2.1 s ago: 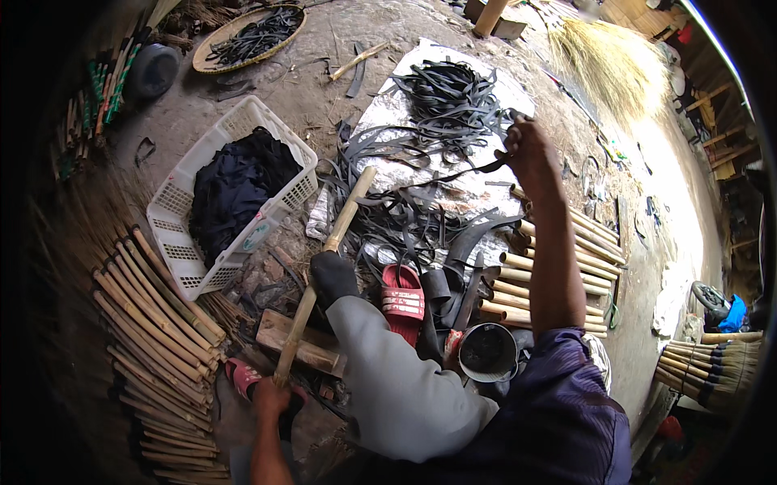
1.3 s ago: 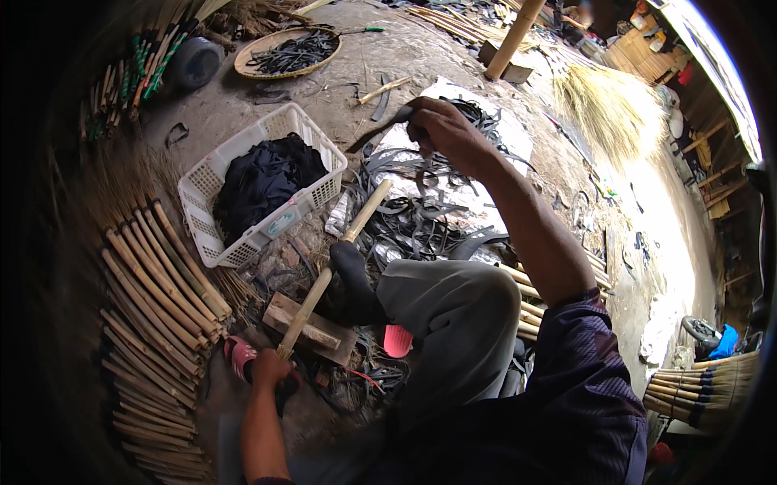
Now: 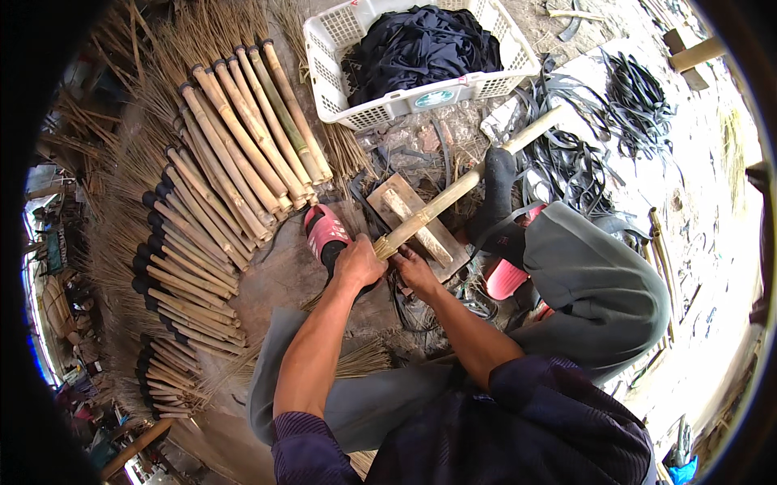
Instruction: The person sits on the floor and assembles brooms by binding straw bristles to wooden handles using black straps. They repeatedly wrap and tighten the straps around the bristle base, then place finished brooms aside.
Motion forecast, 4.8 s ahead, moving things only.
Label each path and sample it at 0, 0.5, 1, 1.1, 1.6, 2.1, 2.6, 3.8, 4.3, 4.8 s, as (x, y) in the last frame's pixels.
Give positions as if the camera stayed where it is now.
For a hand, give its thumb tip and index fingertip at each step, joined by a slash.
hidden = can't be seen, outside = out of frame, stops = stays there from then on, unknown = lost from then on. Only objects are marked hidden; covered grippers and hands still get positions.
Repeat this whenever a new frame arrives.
straw broom with bamboo handle: (401, 234) (402, 236) (403, 235) (406, 232) (437, 209) (449, 206) (410, 229) (438, 210) (430, 207) (397, 240)
black rubber strap: (393, 269) (397, 261) (398, 256) (398, 255) (374, 245) (442, 212) (393, 243) (368, 232) (374, 246) (380, 260)
left hand: (384, 263)/(363, 247) (384, 263)/(360, 242) (382, 263)/(376, 256) (382, 264)/(375, 256) (385, 255)/(381, 253) (389, 261)/(381, 251) (388, 263)/(385, 255) (388, 264)/(384, 241) (371, 261)/(355, 242) (370, 269)/(366, 256)
right hand: (394, 250)/(387, 245) (388, 257)/(380, 251) (391, 254)/(384, 249) (396, 260)/(392, 259) (365, 232)/(369, 239) (359, 249)/(366, 252) (403, 250)/(403, 229) (351, 216)/(353, 226) (304, 246)/(295, 216) (381, 269)/(371, 262)

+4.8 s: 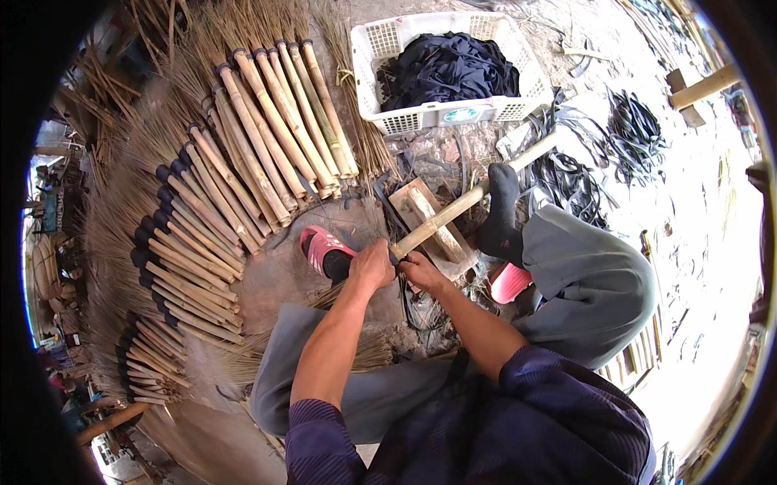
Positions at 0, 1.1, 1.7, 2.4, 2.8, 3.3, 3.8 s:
straw broom with bamboo handle: (413, 239) (442, 227) (413, 239) (441, 223) (414, 237) (416, 243) (437, 224)
left hand: (384, 263)/(381, 252) (394, 271)/(384, 250) (396, 271)/(393, 261) (395, 273)/(386, 247) (390, 270)/(382, 269) (392, 275)/(379, 260) (396, 272)/(385, 248)
right hand: (393, 266)/(384, 259) (375, 245)/(384, 247) (398, 259)/(391, 247) (371, 242)/(377, 245) (410, 252)/(404, 248) (397, 274)/(395, 283) (370, 214)/(374, 211)

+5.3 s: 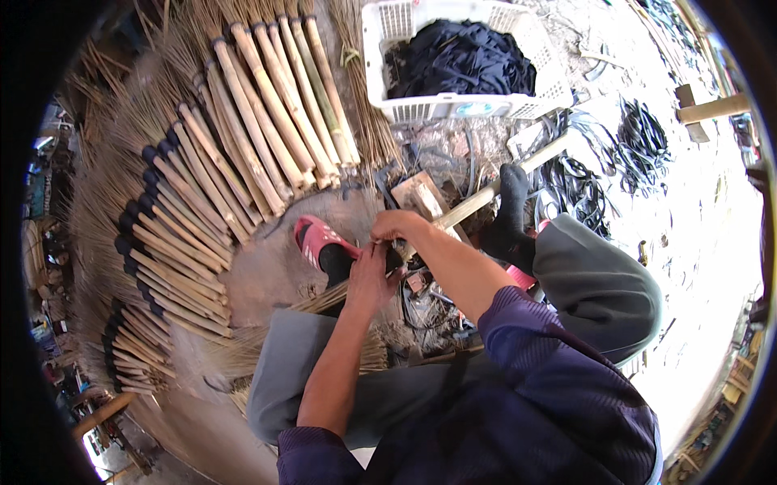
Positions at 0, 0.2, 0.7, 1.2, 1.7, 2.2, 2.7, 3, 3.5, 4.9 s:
straw broom with bamboo handle: (444, 222) (448, 216) (417, 234) (414, 229) (412, 226) (414, 229) (429, 226) (423, 225) (419, 216) (449, 210)
black rubber strap: (393, 256) (392, 256) (396, 250) (389, 243) (389, 244) (391, 246) (392, 246) (397, 249) (395, 240) (392, 232)
left hand: (402, 270)/(384, 239) (399, 269)/(385, 244) (395, 268)/(389, 269) (389, 262)/(384, 263) (381, 255)/(373, 253) (385, 251)/(375, 236) (391, 258)/(388, 228) (387, 252)/(383, 251) (385, 237)/(386, 238) (398, 249)/(380, 243)
right hand: (371, 239)/(379, 236) (396, 215)/(398, 209) (404, 261)/(405, 259) (396, 256)/(398, 255) (395, 255)/(394, 255) (396, 253)/(396, 267) (405, 252)/(405, 235) (410, 256)/(409, 246) (406, 241)/(402, 242) (391, 231)/(391, 219)

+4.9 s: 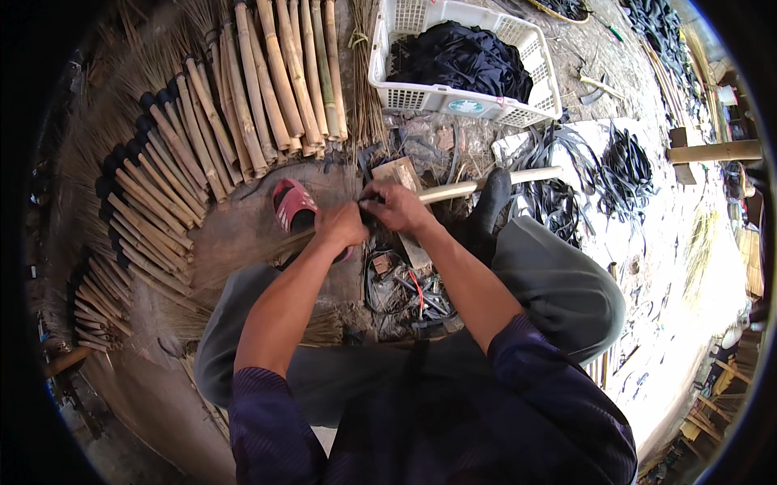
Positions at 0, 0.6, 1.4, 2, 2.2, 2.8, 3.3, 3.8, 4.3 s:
straw broom with bamboo handle: (425, 196) (425, 188) (384, 197) stops
red pulling loop with black grip: (416, 289) (415, 285) (364, 252) (346, 240) (361, 234) (354, 222) (370, 192) stops
left hand: (370, 228)/(353, 220) (417, 286)/(407, 288) (366, 255)/(360, 253) (339, 257)/(339, 257) (354, 245)/(351, 245) (349, 228)/(346, 231) (347, 218)/(344, 215) (348, 223)/(345, 215) (350, 225)/(346, 217)
right hand: (366, 207)/(367, 196) (362, 200)/(363, 192) (370, 210)/(372, 213) (370, 224)/(371, 223) (368, 224)/(369, 221) (371, 232)/(370, 230) (372, 220)/(372, 219) (372, 232)/(373, 232) (375, 238)/(377, 239)

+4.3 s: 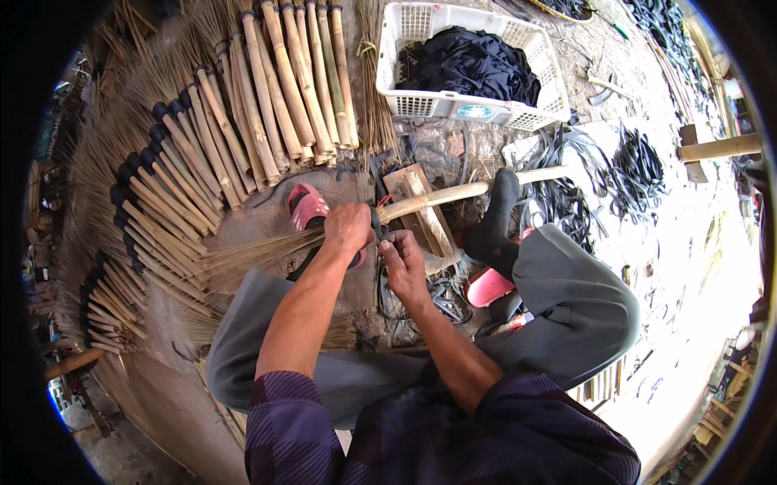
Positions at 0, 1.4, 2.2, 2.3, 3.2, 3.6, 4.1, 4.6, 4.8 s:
straw broom with bamboo handle: (398, 209) (398, 205) (390, 213) (388, 214) (386, 215) (414, 213) (398, 218) stops
red pulling loop with black grip: (384, 201) (385, 203) hidden hidden (352, 198) (385, 212) (372, 248) stops
left hand: (363, 231)/(359, 224) (380, 224)/(375, 205) (377, 225)/(377, 207) (378, 227)/(378, 208) (356, 200)/(356, 202) (368, 224)/(363, 207) (378, 238)/(367, 211) stops
right hand: (386, 245)/(388, 245) (400, 205)/(405, 193) (388, 218)/(391, 207) (388, 218)/(390, 207) (387, 211)/(393, 201) (371, 248)/(360, 222) (336, 283)/(350, 275) (331, 284)/(340, 277) (330, 287)/(340, 278)

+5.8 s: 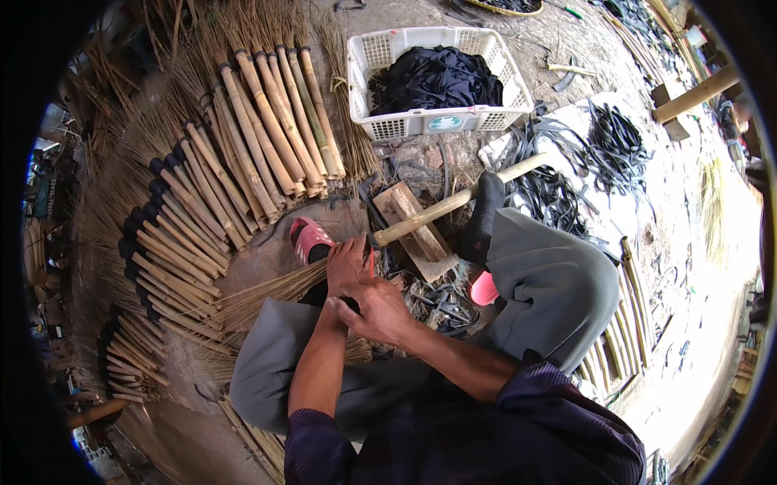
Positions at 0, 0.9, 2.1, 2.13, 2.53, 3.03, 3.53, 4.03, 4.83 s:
straw broom with bamboo handle: (395, 232) (392, 231) (216, 181) (210, 175) (196, 242) (200, 258) outside (218, 113) (235, 103)
black rubber strap: (371, 241) (372, 240) (190, 184) (183, 177) (190, 212) (185, 224) outside (190, 74) (213, 63)
red pulling loop with black grip: (370, 266) (327, 353) hidden hidden hidden hidden hidden hidden hidden
left hand: (374, 255)/(363, 232) (374, 254)/(362, 233) (172, 241)/(125, 238) (164, 244)/(133, 239) (137, 217)/(163, 205) (132, 224)/(152, 215) (321, 263)/(315, 253) (313, 249)/(313, 253) (292, 228)/(284, 225)
right hand: (338, 305)/(345, 297) (306, 345)/(319, 330) (358, 193)/(361, 170) (350, 202)/(356, 180) (331, 307)/(341, 303) (311, 314)/(328, 307) (286, 95)/(258, 120) (416, 215)/(430, 197) (414, 222)/(429, 208)

